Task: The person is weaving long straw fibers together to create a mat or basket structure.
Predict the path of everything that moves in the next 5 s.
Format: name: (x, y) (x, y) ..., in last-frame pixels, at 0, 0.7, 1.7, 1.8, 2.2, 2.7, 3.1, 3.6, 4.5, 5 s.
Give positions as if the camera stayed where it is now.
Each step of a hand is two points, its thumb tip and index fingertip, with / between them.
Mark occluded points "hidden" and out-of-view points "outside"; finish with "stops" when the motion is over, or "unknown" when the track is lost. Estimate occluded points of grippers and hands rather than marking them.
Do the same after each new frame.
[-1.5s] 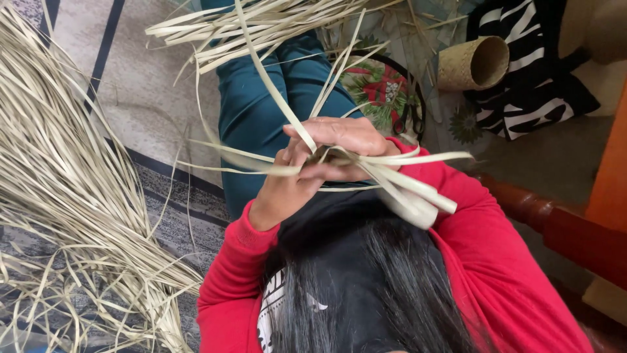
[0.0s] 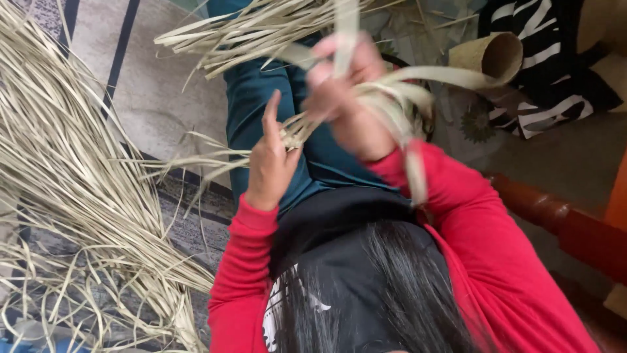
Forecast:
partly woven straw piece: (294, 135) (300, 139) (276, 138) (268, 145) (254, 145) (285, 153) (301, 155) (308, 164) (324, 164) (302, 142)
left hand: (297, 143)/(272, 97) (316, 122)/(317, 119) (248, 147)/(248, 127) (249, 137)/(244, 118) (225, 117)/(206, 94) (271, 132)/(256, 106) (237, 317)/(216, 325) (167, 337)/outside (327, 175)/(308, 165) (296, 141)/(292, 147)
right hand: (324, 77)/(331, 48) (355, 150)/(359, 87) (285, 167)/(283, 145) (282, 171)/(277, 148) (365, 157)/(351, 134) (291, 182)/(278, 149) (296, 161)/(288, 151) (298, 167)/(290, 157) (322, 174)/(314, 177) (296, 157)/(308, 166)

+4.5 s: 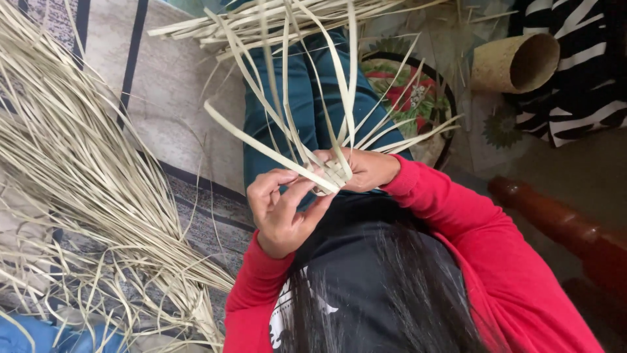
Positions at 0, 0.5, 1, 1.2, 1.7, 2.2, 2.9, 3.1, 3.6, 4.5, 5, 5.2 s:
partly woven straw piece: (331, 175) (310, 150) (289, 151) (289, 148) (286, 155) (292, 153) (280, 155) (273, 157) (288, 145) (290, 133) (277, 141) (277, 141)
single straw strip: hidden hidden hidden hidden hidden hidden hidden hidden hidden hidden outside (259, 193)
left hand: (333, 187)/(313, 177) (303, 150)/(299, 155) (279, 139)/(283, 157) (276, 134)/(284, 150) (280, 144)/(279, 151) (300, 145)/(293, 145) (298, 155)/(289, 160) (302, 157)/(291, 162) (300, 145)/(291, 145) (305, 139)/(293, 138) (278, 147)/(228, 131) (285, 192)/(257, 186)
right hand: (329, 185)/(321, 186) (303, 166)/(315, 174) (310, 171)/(308, 147) (319, 166)/(311, 139) (319, 170)/(293, 140) (349, 191)/(329, 157) (252, 148)/(260, 134) (201, 131)/(198, 121) (296, 39)/(295, 36) (287, 59)/(295, 59) (370, 9)/(366, 16) (281, 174)/(277, 174)

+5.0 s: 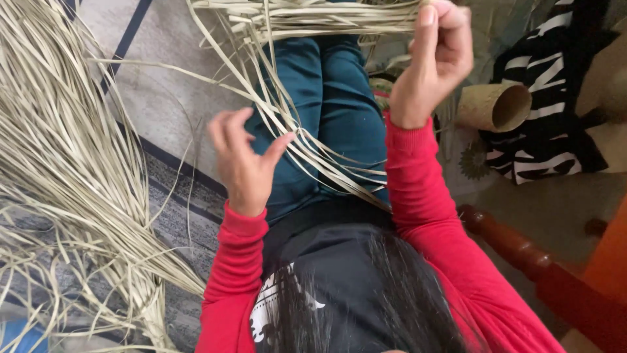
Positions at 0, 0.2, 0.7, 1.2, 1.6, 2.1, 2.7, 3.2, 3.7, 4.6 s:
partly woven straw piece: (292, 135) (292, 135) (292, 135) (295, 129) (297, 130) (298, 132) (299, 134) (299, 134) (296, 133) (310, 135)
single straw strip: (425, 5) (278, 176) (290, 134) (297, 133) (296, 134) (297, 135) (297, 137) (297, 138) (292, 139) hidden
left hand: (294, 137)/(248, 114) (296, 182)/(272, 171) (282, 139)/(281, 136) (294, 133)/(291, 135) (295, 139)/(291, 135) (296, 141)/(294, 138) (293, 144)/(295, 136) (297, 147)/(296, 143) (296, 149)/(293, 147) (297, 135)/(298, 137)
right hand: (410, 21)/(405, 27) (302, 161)/(299, 160) (294, 130)/(300, 129) (302, 131)/(302, 130) (308, 131)/(302, 128) (304, 134)/(302, 130) (310, 135)/(301, 135) (309, 137)/(299, 136) (300, 140)/(290, 123) (332, 156)/(330, 164)

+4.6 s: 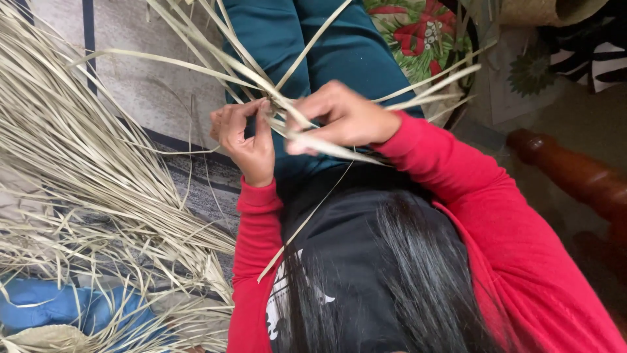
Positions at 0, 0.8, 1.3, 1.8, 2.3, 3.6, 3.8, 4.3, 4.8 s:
left hand: (266, 102)/(266, 105) (274, 104)/(268, 110) (268, 98)/(272, 110) (266, 109)/(269, 113) (261, 111)/(267, 128) (174, 90)/(228, 99) (149, 113)/(179, 97) (269, 112)/(249, 100) (269, 109)/(263, 108)
right hand: (303, 128)/(303, 138) (358, 29)/(364, 2) (276, 113)/(277, 118) (273, 109)/(266, 121) (280, 137)/(265, 131) (312, 109)/(311, 105) (319, 110)/(313, 102) (319, 113)/(308, 100) (320, 112)/(309, 99)

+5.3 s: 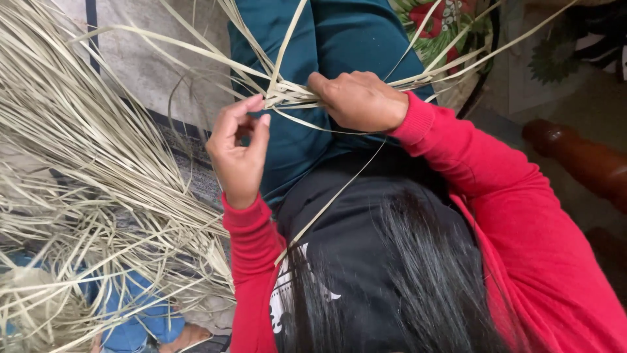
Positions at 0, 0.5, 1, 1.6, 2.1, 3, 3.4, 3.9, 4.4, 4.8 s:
partly woven straw piece: (279, 93) (277, 95) (282, 97) (284, 102) (288, 128) (297, 71) (273, 102) (248, 108) (234, 117) (247, 109)
left hand: (268, 114)/(261, 97) (266, 108)/(254, 86) (275, 106)/(269, 88) (290, 109)/(271, 83) (289, 96)/(290, 91) (106, 31)/(126, 42) (163, 78)/(137, 7) (261, 103)/(249, 100) (256, 99)/(253, 106) (273, 98)/(267, 97)
right hand: (331, 104)/(320, 89) (322, 116)/(318, 111) (326, 119)/(336, 122) (334, 97)/(328, 90) (333, 128)/(335, 122) outside (411, 127)/(405, 93) (376, 151)/(373, 98) (304, 127)/(277, 89) outside

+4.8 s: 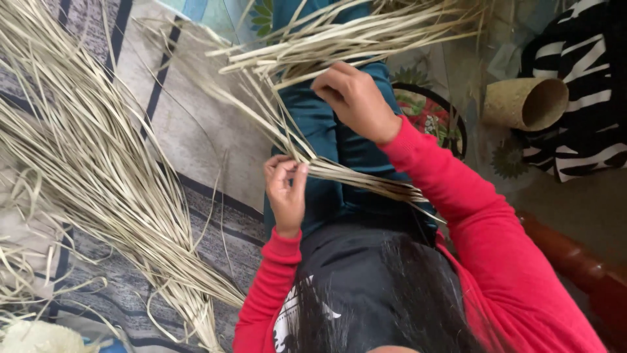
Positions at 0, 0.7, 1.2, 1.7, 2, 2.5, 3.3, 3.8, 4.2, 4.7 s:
partly woven straw piece: (307, 164) (321, 166) (323, 160) (323, 160) (323, 160) (323, 160) (323, 160) (311, 159) (309, 160) (312, 165)
single straw strip: hidden (228, 72) (276, 231) (265, 182) (280, 155) (267, 167) (318, 170) (308, 181) (300, 174) (305, 168)
left hand: (307, 166)/(302, 165) (321, 173)/(310, 171) (292, 188)/(262, 180) (214, 209)/(218, 199) (297, 172)/(278, 155) (216, 210)/(213, 215) (315, 173)/(312, 166) (306, 180)/(290, 167) (300, 175)/(292, 162) (304, 166)/(291, 159)
right hand: (319, 89)/(316, 90) (235, 92)/(231, 93) (286, 228)/(297, 235) (277, 171)/(289, 174) (287, 169)/(297, 166) (291, 169)/(277, 153) (390, 146)/(379, 115) (340, 186)/(348, 156) (334, 162)/(338, 158) (320, 167)/(319, 157)

